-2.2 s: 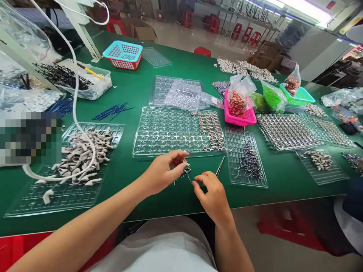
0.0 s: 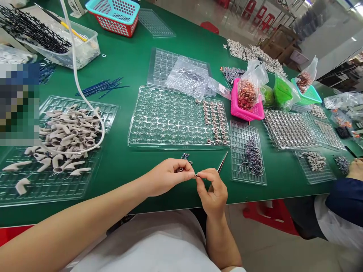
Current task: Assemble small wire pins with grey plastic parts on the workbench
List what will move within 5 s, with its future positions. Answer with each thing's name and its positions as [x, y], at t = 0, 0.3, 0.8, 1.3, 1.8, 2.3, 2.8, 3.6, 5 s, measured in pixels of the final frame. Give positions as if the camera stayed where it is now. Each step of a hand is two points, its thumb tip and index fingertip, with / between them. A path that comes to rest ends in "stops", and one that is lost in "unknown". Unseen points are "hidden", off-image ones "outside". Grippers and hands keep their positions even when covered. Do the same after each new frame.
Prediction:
grey plastic shell with copper rim: [180, 170] [181, 170] [183, 168] [185, 166] [187, 165] [193, 166] [192, 165] [193, 169] [196, 173]
small blue wire pin: [196, 176] [196, 175] [196, 173] [200, 172] [201, 171] [203, 172] [201, 171] [199, 174] hidden
left hand: [197, 174]/[190, 182] [196, 173]/[190, 180] [190, 171]/[190, 178] [189, 171]/[188, 176] [190, 167]/[198, 164] [197, 168]/[201, 163] [197, 167]/[199, 161] [190, 172]/[201, 164] [192, 176]/[204, 168]
right hand: [199, 179]/[198, 177] [199, 178]/[199, 177] [200, 177]/[198, 180] [208, 175]/[204, 178] [210, 176]/[207, 177] [207, 180]/[207, 178] [204, 180]/[204, 178] [203, 178]/[202, 179] [199, 179]/[199, 174]

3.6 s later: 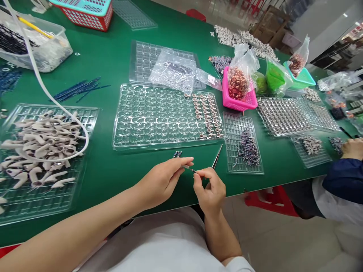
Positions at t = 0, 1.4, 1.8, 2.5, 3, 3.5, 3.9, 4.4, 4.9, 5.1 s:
grey plastic shell with copper rim: [185, 166] [189, 170] [190, 171] [189, 171] [189, 171] [191, 171] [176, 163] outside hidden hidden
left hand: [182, 170]/[193, 160] [185, 174]/[197, 164] [185, 174]/[198, 166] [183, 175]/[199, 164] [186, 178]/[197, 159] [185, 169]/[190, 169] [162, 162]/[167, 164] outside [31, 114]/outside [117, 120]/[116, 121]
right hand: [197, 175]/[196, 176] [193, 176]/[191, 171] [194, 176]/[193, 173] [194, 176]/[190, 174] [196, 174]/[193, 173] [198, 173]/[196, 173] [197, 174]/[195, 170] [195, 179]/[192, 175] [194, 178]/[190, 177] [193, 180]/[188, 178]

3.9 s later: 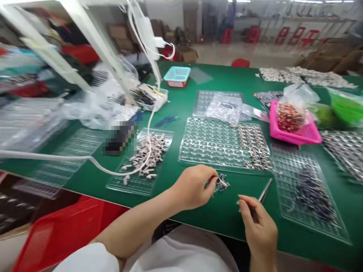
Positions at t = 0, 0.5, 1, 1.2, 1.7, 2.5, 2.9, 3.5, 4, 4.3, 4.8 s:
grey plastic shell with copper rim: [223, 182] [127, 142] hidden hidden hidden hidden hidden hidden hidden hidden hidden
grey plastic shell with copper rim: hidden hidden hidden hidden [244, 162] [228, 173] [222, 172] [219, 173] hidden hidden hidden
small blue wire pin: hidden hidden hidden hidden hidden hidden [224, 187] [224, 192] [229, 195] [233, 197] [233, 194]
left hand: [213, 178]/[215, 181] [132, 142]/[134, 143] [149, 134]/[139, 140] [184, 141]/[182, 141] [244, 163]/[245, 164] [230, 174]/[224, 174] [224, 174]/[224, 170] [221, 178]/[225, 174] [230, 199]/[228, 197] [230, 195]/[229, 201] [231, 192]/[228, 199]
right hand: [240, 200]/[238, 197] [239, 204]/[234, 200] [237, 204]/[233, 201] [236, 205]/[231, 202] [236, 205]/[232, 201] [245, 201]/[239, 198] [231, 190]/[225, 187] [232, 191]/[226, 191] [238, 202]/[232, 201] [237, 203]/[234, 198] [236, 199]/[235, 196]

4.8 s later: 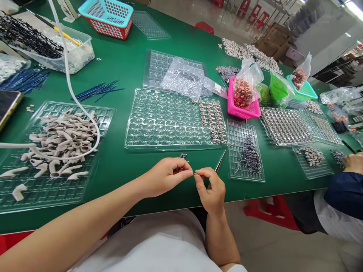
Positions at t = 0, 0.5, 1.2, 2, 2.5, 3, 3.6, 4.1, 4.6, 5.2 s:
grey plastic shell with copper rim: hidden hidden [181, 163] [181, 162] [181, 161] [188, 166] [188, 168] [189, 168] [192, 170] [193, 173]
small blue wire pin: [194, 173] [195, 171] [196, 171] [196, 174] [201, 170] [200, 169] [198, 170] [198, 170] [197, 172] hidden
left hand: [192, 172]/[190, 178] [189, 171]/[189, 174] [191, 167]/[190, 169] [188, 173]/[187, 178] [186, 164]/[188, 167] [191, 168]/[200, 165] [191, 170]/[200, 165] [190, 170]/[200, 164] [189, 173]/[200, 162] [185, 178]/[202, 162]
right hand: [197, 177]/[196, 175] [200, 174]/[197, 176] [204, 176]/[201, 174] [203, 176]/[200, 178] [211, 173]/[207, 174] [209, 176]/[205, 175] [205, 175]/[203, 175] [204, 176]/[203, 175] [201, 176]/[199, 174] [197, 178]/[194, 175]

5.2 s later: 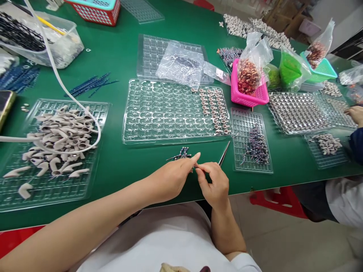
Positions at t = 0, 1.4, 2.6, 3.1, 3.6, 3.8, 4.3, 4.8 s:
grey plastic shell with copper rim: [195, 167] [198, 167] [200, 165] [116, 138] hidden hidden hidden hidden
left hand: [187, 172]/[203, 155] [194, 168]/[198, 165] [192, 166]/[196, 166] [103, 139]/[112, 139] [128, 118]/[131, 113] [194, 109]/[193, 108] [208, 115]/[206, 111] unknown
right hand: [199, 171]/[196, 169] [203, 171]/[201, 168] [206, 168]/[204, 172] [200, 173]/[199, 170] [200, 173]/[196, 174] stops

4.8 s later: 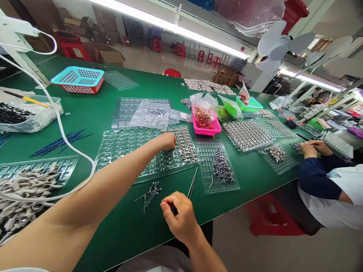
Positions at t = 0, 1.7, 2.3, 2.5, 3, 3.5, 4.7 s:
grey plastic shell with copper rim: hidden [157, 181] [148, 178] [147, 179] [149, 185] [149, 195] [148, 199]
small blue wire pin: hidden hidden [152, 200] [153, 200] [166, 191] [164, 192] [162, 201]
right hand: [164, 204]/[161, 207] [161, 206]/[153, 202] [161, 202]/[159, 201] [162, 202]/[159, 205] [172, 197]/[171, 201] [170, 201]/[169, 204] [170, 204]/[165, 200]

